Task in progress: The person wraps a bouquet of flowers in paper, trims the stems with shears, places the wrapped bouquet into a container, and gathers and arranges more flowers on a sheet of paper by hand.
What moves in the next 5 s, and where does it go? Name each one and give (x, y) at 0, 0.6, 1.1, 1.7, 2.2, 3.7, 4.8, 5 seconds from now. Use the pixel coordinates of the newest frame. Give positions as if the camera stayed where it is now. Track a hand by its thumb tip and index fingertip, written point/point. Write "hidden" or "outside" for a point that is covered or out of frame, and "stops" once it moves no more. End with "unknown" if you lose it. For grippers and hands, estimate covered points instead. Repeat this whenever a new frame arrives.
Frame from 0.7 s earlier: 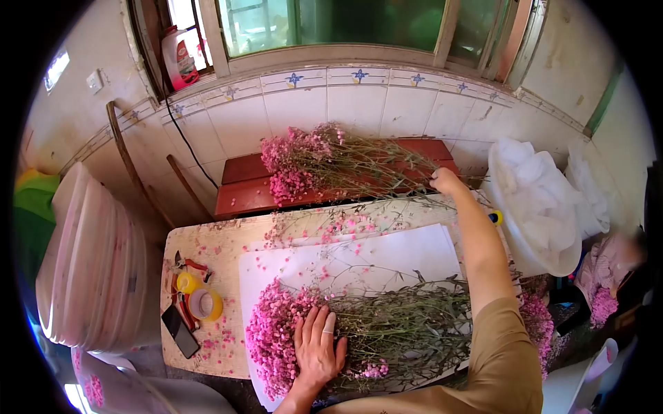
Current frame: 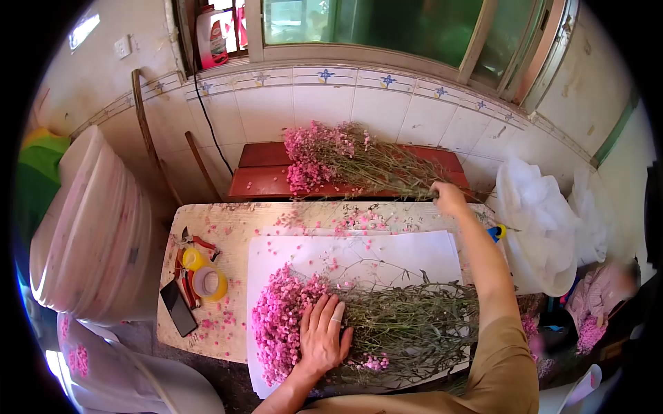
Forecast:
bunch of pink baby's breath flowers: (368, 166) (373, 141) (358, 65) (366, 87) (386, 113) (317, 371) hidden hidden
thin green stem piece: hidden hidden hidden hidden hidden hidden (456, 166) (453, 136)
right hand: (435, 208)/(433, 188) (458, 127)/(477, 127) (481, 18)/(490, 23) outside unknown

